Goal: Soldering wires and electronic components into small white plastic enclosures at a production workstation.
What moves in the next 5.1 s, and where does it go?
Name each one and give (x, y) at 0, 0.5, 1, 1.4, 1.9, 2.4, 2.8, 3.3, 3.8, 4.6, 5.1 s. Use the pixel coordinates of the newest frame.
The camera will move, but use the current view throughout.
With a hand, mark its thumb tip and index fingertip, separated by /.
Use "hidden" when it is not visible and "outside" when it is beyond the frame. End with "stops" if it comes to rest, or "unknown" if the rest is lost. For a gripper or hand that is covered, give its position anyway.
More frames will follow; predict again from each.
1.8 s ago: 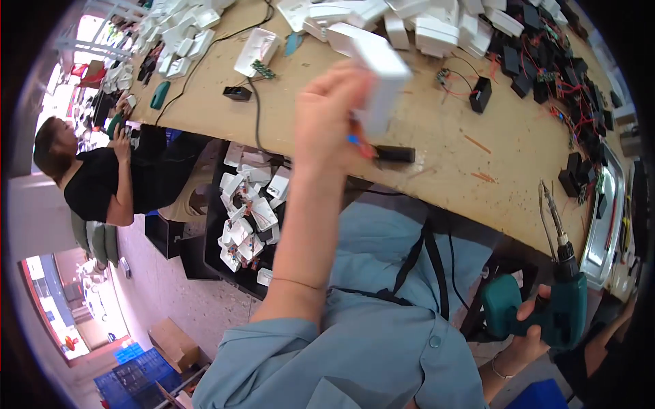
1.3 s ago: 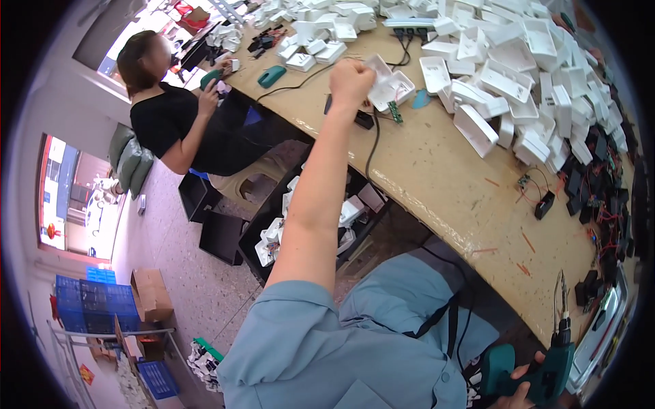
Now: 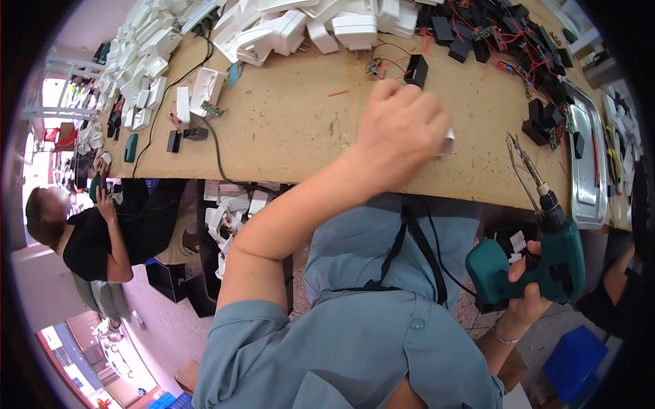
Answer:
green soldering gun: (551, 264) (552, 271) (552, 267) (530, 157) (508, 180) (511, 193) (501, 202) (501, 203) (490, 199) (532, 251) (513, 282)
white plastic enclosure: (445, 143) (422, 116) (422, 116) (422, 116) (443, 143) (441, 141) (441, 141) (441, 141) (441, 141) (441, 141) (452, 139)
black box with wired circuit board: (416, 71) (416, 71) (415, 74) (414, 73) (309, 125) (331, 145) (353, 152) (349, 156) hidden hidden (347, 158)
left hand: (436, 133)/(435, 124) (430, 119)/(432, 102) (376, 75)/(381, 69) (375, 80)/(376, 76) (293, 58)/(305, 53) (415, 160)/(425, 144) (430, 175)/(443, 161) (437, 188)/(445, 183) (413, 178)/(419, 174) (426, 162)/(428, 158) (440, 142)/(437, 134)
right hand: (532, 291)/(546, 240) (535, 296)/(547, 248) (534, 296)/(545, 245) (552, 173)/(519, 114) (517, 185)/(500, 145) (523, 204)/(504, 155) (518, 222)/(480, 170) (513, 226)/(476, 176) (495, 218)/(468, 171) (529, 276)/(513, 214) (483, 304)/(504, 262)

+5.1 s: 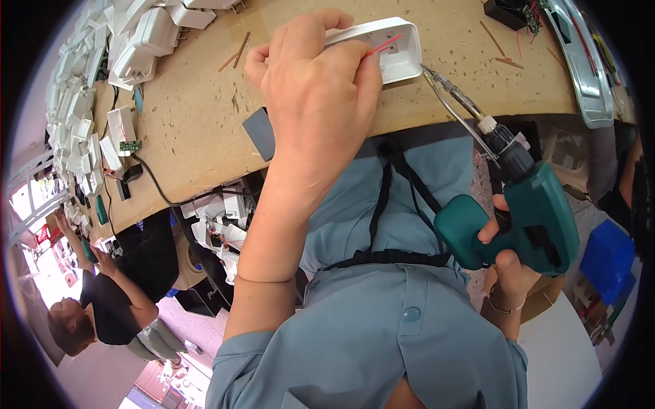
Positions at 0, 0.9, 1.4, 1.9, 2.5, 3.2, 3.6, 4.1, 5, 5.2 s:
green soldering gun: (532, 220) (515, 194) (514, 187) (517, 188) (518, 192) (527, 212) (549, 234) (551, 225) (524, 198) (523, 189)
left hand: (369, 60)/(361, 52) (386, 46)/(383, 41) (386, 40)/(383, 37) (384, 41)/(382, 39) (386, 40)/(380, 38) (385, 47)/(382, 46) (385, 46)/(385, 38) (386, 84)/(395, 73) (381, 37)/(382, 47) (371, 36)/(377, 50)
right hand: (498, 260)/(514, 190) (473, 230)/(495, 171) (472, 225)/(495, 171) (472, 228)/(495, 177) (471, 232)/(502, 171) (478, 252)/(513, 180) (508, 267)/(540, 192) (515, 256)/(546, 187) (487, 237)/(508, 169) (485, 228)/(505, 163)

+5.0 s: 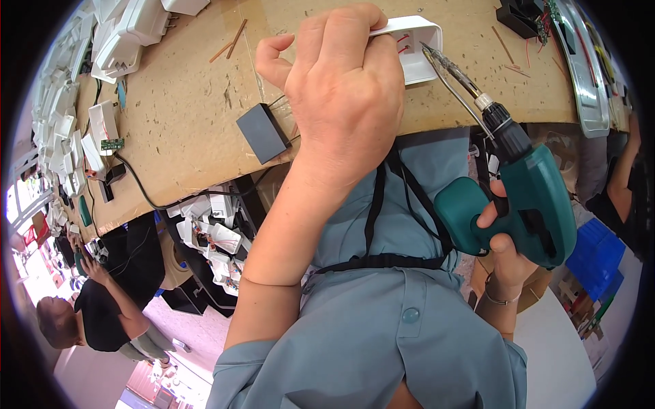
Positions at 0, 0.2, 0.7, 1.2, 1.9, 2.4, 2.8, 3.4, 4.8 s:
green soldering gun: (528, 207) (527, 198) (526, 190) (527, 190) (525, 191) (524, 194) (523, 197) (543, 223) (549, 207)
white plastic enclosure: (407, 48) (407, 47) (412, 48) (406, 46) (411, 48) (408, 47) (403, 47) (397, 40) (90, 136)
black box with wired circuit board: (263, 133) (261, 134) (262, 134) (257, 135) (262, 133) (261, 134) (258, 136) (258, 135) (96, 206)
left hand: (407, 35)/(410, 46) (398, 32)/(404, 48) (370, 29)/(385, 25) (388, 18)/(397, 27) (389, 19)/(400, 27) (365, 43)/(379, 46) (384, 18)/(392, 28) (380, 41)/(373, 32) (109, 133)/(95, 137)
right hand: (492, 245)/(512, 176) (490, 236)/(509, 170) (491, 221)/(504, 168) (489, 221)/(506, 175) (483, 228)/(500, 180) (483, 233)/(509, 162) (481, 235)/(506, 167) (502, 262)/(525, 183) (526, 237)/(542, 169)

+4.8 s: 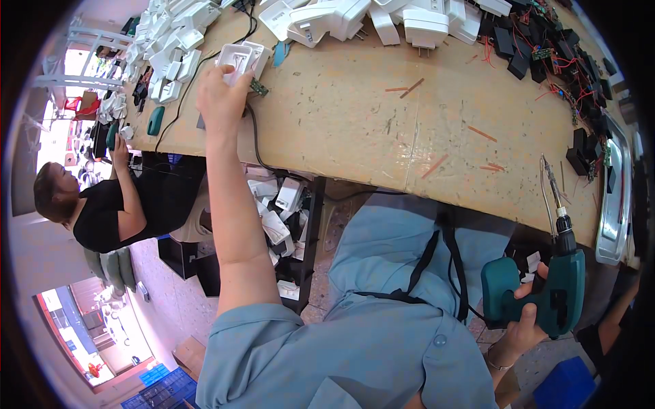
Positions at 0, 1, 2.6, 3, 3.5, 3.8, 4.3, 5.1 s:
green soldering gun: (553, 291) (552, 290) (561, 296) (569, 293) (571, 287) (569, 299) (573, 289) (574, 286)
black box with wired circuit board: (203, 122) (217, 123) stops
white plastic enclosure: (310, 25) (415, 89) (531, 143) stops
black box with wired circuit board: hidden hidden hidden hidden (539, 62) (515, 59) (455, 42) (439, 100)
black box with wired circuit board: hidden hidden hidden hidden hidden hidden (445, 63) (417, 97)
left hand: (247, 74)/(229, 68) (422, 102)/(415, 79) (533, 108)/(536, 77) (529, 16)/outside (536, 71)/(548, 49) (510, 66)/(517, 47) (460, 16)/(461, 13) (439, 91)/(446, 77)
right hand: (533, 306)/(556, 267) (530, 303)/(557, 267) (541, 306)/(561, 275) (553, 301)/(568, 277) (554, 297)/(570, 269) (552, 308)/(571, 280) (556, 299)/(578, 265) (558, 299)/(579, 264)

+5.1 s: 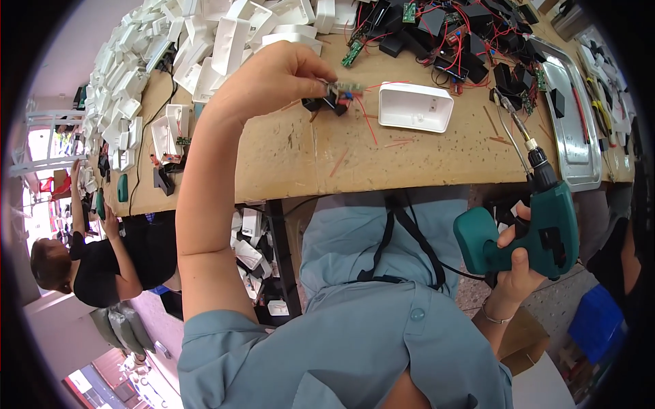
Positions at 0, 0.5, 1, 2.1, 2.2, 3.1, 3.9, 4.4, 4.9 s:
green soldering gun: (540, 231) (536, 232) (536, 230) (406, 169) (389, 161) (456, 179) (492, 161) (492, 156) (492, 152)
black box with wired circuit board: (330, 100) (312, 57) (331, 70) (330, 146) (335, 157) (309, 163) (318, 161) (323, 161) (325, 163)
black box with wired circuit board: (314, 103) (315, 89) (324, 100) stops
left hand: (324, 93)/(331, 75) (253, 22)/(271, 20) (307, 11)/(322, 23) (319, 146)/(322, 133) (319, 152)/(326, 140) (403, 162)/(414, 145) (415, 131)/(414, 120) (413, 137)/(421, 123) (426, 133)/(423, 120)
right hand: (521, 250)/(541, 204) (516, 251)/(539, 205) (515, 249)/(538, 204) (439, 180)/(379, 127) (421, 169)/(361, 118) (458, 213)/(438, 140) (511, 171)/(477, 119) (510, 163)/(473, 117) (509, 164)/(476, 115)

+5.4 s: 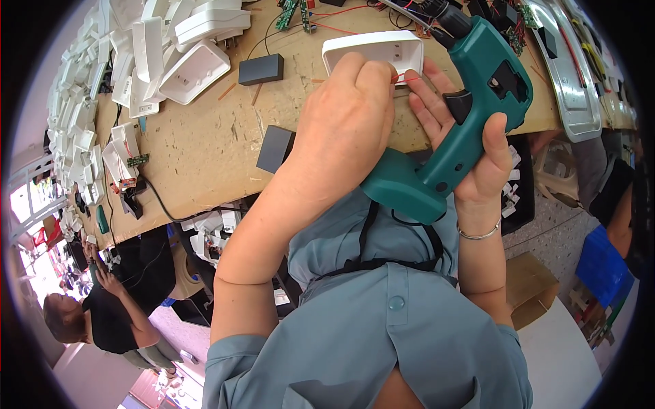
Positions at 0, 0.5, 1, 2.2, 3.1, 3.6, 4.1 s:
green soldering gun: (483, 100) (516, 133) (544, 168) (504, 180) (499, 174) (502, 177) (503, 179)
white plastic enclosure: (374, 52) (376, 52) (389, 55) (403, 53) (395, 53) (402, 53) (402, 53)
left hand: (387, 89)/(386, 77) (393, 87)/(391, 82) (380, 72)/(375, 73) (392, 63)/(386, 57) (383, 47)/(380, 40) (384, 58)/(380, 52) (386, 60)/(381, 51)

